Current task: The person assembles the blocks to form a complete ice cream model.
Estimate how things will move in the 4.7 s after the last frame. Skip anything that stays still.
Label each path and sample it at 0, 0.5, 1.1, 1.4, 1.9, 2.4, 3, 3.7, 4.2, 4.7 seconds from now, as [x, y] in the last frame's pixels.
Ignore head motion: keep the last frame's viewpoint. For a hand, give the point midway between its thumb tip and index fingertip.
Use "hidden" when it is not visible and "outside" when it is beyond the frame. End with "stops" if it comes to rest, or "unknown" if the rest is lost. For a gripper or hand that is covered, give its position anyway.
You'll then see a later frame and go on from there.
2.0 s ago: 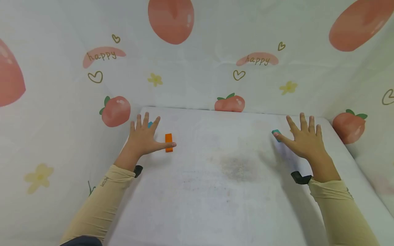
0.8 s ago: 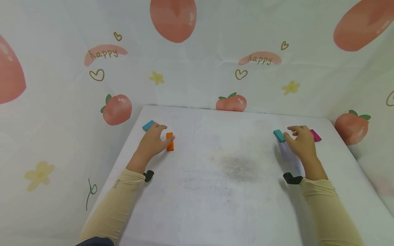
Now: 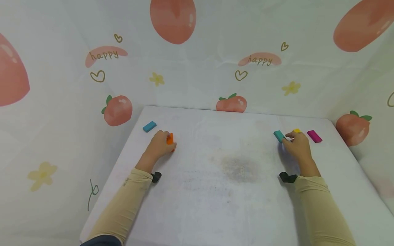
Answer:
orange block: [171, 141] [170, 142] [174, 143] [178, 145] [184, 147] [190, 150] [195, 156] [200, 163] stops
teal block: [280, 136] [280, 136] [277, 135] [275, 135] [269, 135] [262, 134] [253, 133] [242, 134] [235, 136] [230, 138]
left hand: [170, 141] [169, 142] [174, 144] [178, 146] [185, 149] [191, 153] [196, 160] [201, 168] [202, 163] [215, 139]
right hand: [285, 137] [283, 140] [281, 139] [279, 139] [273, 138] [267, 137] [258, 136] [247, 137] [240, 138] [234, 141]

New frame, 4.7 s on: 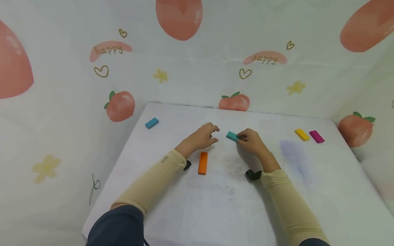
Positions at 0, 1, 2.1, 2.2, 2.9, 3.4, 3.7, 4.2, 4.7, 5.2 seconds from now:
teal block: [233, 137] [232, 138] [212, 140] [211, 141] [204, 147] stops
left hand: [218, 137] [228, 137] [207, 139] [206, 139] [199, 146] [198, 149] stops
right hand: [237, 139] [235, 139] [215, 141] [213, 141] [206, 147] [206, 150] [207, 151] [209, 150] [251, 132] [292, 128]

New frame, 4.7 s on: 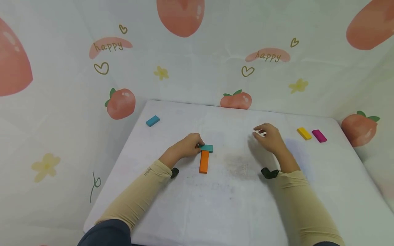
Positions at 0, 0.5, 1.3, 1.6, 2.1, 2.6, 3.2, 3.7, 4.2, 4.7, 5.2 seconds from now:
yellow block: [304, 133] [304, 133] [303, 133] [303, 133] [303, 134] [299, 133] [288, 131] [273, 128] [253, 126] [235, 127] [225, 129]
right hand: [253, 131] [295, 127] [311, 136] [310, 137] [310, 139] [306, 138] [293, 136] [277, 133] [257, 130] [239, 131] [229, 132]

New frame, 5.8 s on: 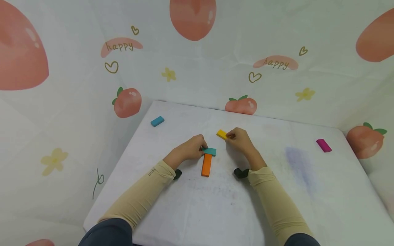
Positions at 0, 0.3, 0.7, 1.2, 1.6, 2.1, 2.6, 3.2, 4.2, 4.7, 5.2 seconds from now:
yellow block: [223, 135] [219, 137] [213, 140] [210, 142] [210, 143] stops
right hand: [226, 138] [222, 140] [216, 143] [213, 145] [212, 145] [213, 146] [213, 146] [217, 145] [271, 135] [290, 138] [305, 140]

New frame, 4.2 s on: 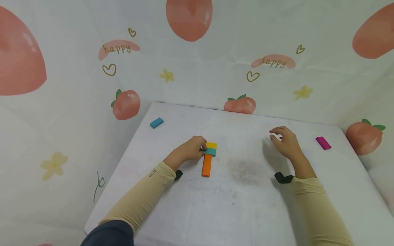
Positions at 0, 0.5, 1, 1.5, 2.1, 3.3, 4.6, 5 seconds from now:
magenta block: [323, 143] [323, 143] [323, 143] [323, 143] [323, 141] [310, 140] [267, 132] [250, 129]
right hand: [270, 134] [289, 136] [304, 138] [319, 140] [328, 145] [314, 144] [270, 136] [252, 134]

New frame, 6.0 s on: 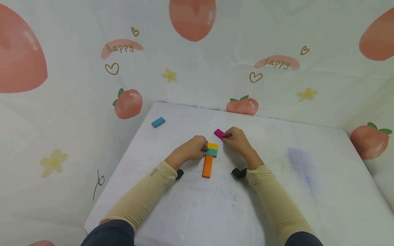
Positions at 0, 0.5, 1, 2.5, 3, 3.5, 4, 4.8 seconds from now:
magenta block: [220, 135] [214, 137] [212, 138] stops
left hand: [205, 153] [205, 153] [206, 153] [205, 154] [205, 154] [205, 153] [194, 140] [157, 124]
right hand: [222, 138] [216, 141] [214, 141] [215, 142] [212, 147] [212, 150] stops

